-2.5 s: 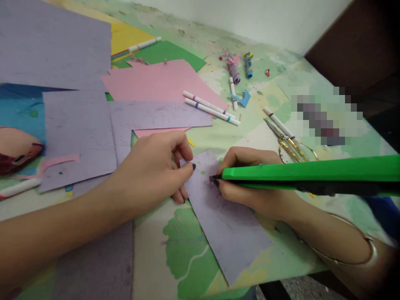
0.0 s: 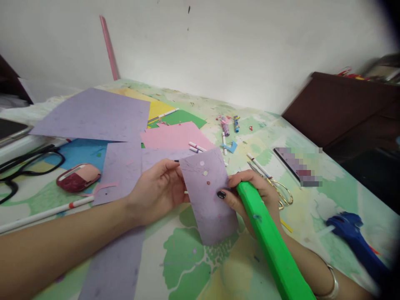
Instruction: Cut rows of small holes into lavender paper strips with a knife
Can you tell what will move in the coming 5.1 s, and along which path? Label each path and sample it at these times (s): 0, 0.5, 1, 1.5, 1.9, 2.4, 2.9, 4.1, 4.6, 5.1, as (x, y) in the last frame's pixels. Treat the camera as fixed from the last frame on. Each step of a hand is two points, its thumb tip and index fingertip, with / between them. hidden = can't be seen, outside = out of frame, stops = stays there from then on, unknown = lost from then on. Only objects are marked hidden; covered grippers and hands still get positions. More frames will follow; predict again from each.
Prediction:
green utility knife: (270, 238) (271, 239) (269, 240) (269, 239) (272, 239) (274, 240) (269, 241) (267, 242) (270, 247) (269, 247)
left hand: (188, 165)/(201, 176) (208, 190)/(210, 182) (207, 187)/(210, 183) (205, 186)/(209, 179) (206, 185)/(208, 177) (195, 194)/(207, 187) (209, 191)/(211, 182) (207, 191)/(209, 186) (208, 192)/(207, 191) (208, 192)/(210, 188)

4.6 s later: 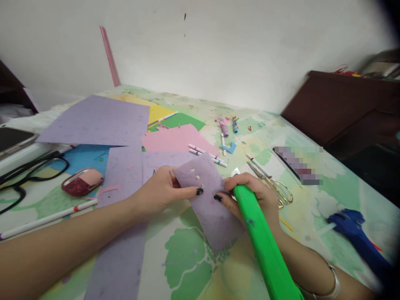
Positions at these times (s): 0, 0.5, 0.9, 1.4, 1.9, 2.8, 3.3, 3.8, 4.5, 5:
small lavender paper strip with holes: (209, 202) (209, 203) (209, 204) (210, 202) (218, 182) (199, 163) (199, 168) (204, 165) (201, 173) (201, 175)
green utility knife: (261, 240) (260, 240) (259, 240) (260, 240) (261, 249) (223, 208) (202, 210) stops
gold-handled scissors: (273, 186) (273, 186) (273, 186) (273, 186) (273, 186) (273, 186) (269, 186) (256, 187) (212, 189) (212, 189)
left hand: (207, 192)/(206, 191) (206, 193)/(209, 189) (206, 193)/(208, 190) (202, 179)/(206, 179) (185, 150)/(194, 184) (188, 165)/(184, 147) (186, 163)/(190, 153) (192, 181)/(191, 165) (192, 186)/(193, 170) (191, 188)/(193, 171)
right hand: (217, 193)/(225, 193) (217, 195)/(225, 194) (216, 195)/(225, 194) (218, 194)/(225, 193) (237, 199)/(233, 206) (237, 188)/(229, 174) (271, 188)/(269, 183) unknown

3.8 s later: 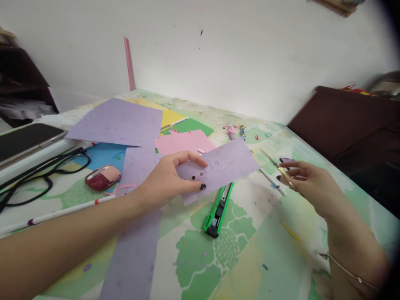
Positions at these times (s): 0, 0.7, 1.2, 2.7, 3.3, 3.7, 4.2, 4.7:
small lavender paper strip with holes: (217, 170) (213, 178) stops
gold-handled scissors: (266, 195) (234, 193) (233, 193) (231, 194) (231, 195) (231, 195) (233, 192) (230, 195)
left hand: (206, 184)/(204, 169) (205, 189)/(206, 175) stops

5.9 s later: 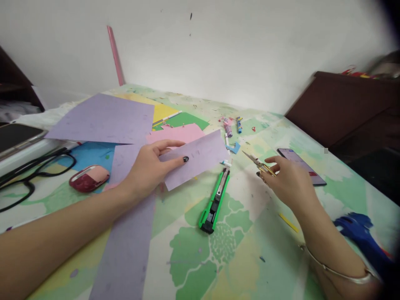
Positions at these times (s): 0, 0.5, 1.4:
small lavender paper strip with holes: (194, 159) (192, 213) (197, 220)
green utility knife: (215, 200) (215, 200) (301, 174)
gold-handled scissors: (262, 168) (270, 179) (270, 179)
left hand: (189, 159)/(186, 146) (192, 179)/(189, 182) (179, 194)/(192, 187)
right hand: (265, 173)/(264, 163) (242, 180)/(225, 171) (266, 159)/(265, 158)

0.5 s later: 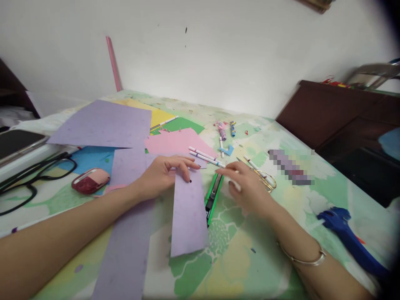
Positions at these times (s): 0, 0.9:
green utility knife: (213, 197) (280, 171)
left hand: (189, 179)/(186, 182) (177, 193)/(188, 187)
right hand: (234, 180)/(219, 172) (254, 160)/(253, 158)

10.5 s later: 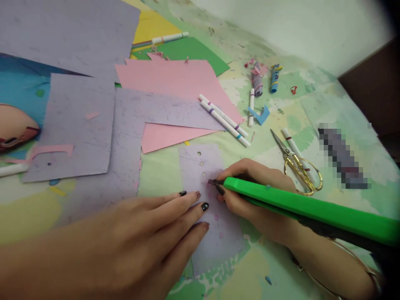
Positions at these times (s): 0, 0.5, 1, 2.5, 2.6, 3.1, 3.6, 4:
green utility knife: (303, 210) (299, 205) (297, 219) (307, 218) (304, 212) (299, 207) (306, 208) (298, 206)

